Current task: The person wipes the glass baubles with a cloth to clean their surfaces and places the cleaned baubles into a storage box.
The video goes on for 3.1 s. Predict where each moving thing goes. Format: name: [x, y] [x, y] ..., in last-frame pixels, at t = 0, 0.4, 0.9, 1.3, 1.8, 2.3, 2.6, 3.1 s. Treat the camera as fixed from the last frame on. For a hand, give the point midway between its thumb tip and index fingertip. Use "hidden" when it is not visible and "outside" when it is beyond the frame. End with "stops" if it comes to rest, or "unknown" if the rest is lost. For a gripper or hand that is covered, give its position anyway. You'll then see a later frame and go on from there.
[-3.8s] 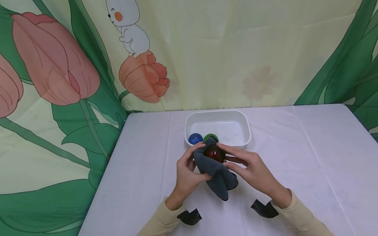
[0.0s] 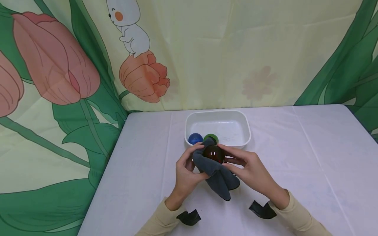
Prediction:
red glass bauble: [214, 155] [215, 156] [217, 152] [226, 141] [230, 131] [226, 131] stops
dark gray cleaning cloth: [216, 172] [217, 172] [217, 168] [219, 161] [222, 162] [213, 166] [209, 169] [207, 172]
left hand: [210, 158] [211, 159] [213, 156] [214, 152] [216, 156] [205, 163] [200, 167] [196, 173]
right hand: [223, 157] [224, 158] [225, 154] [233, 143] [236, 132] [232, 132] stops

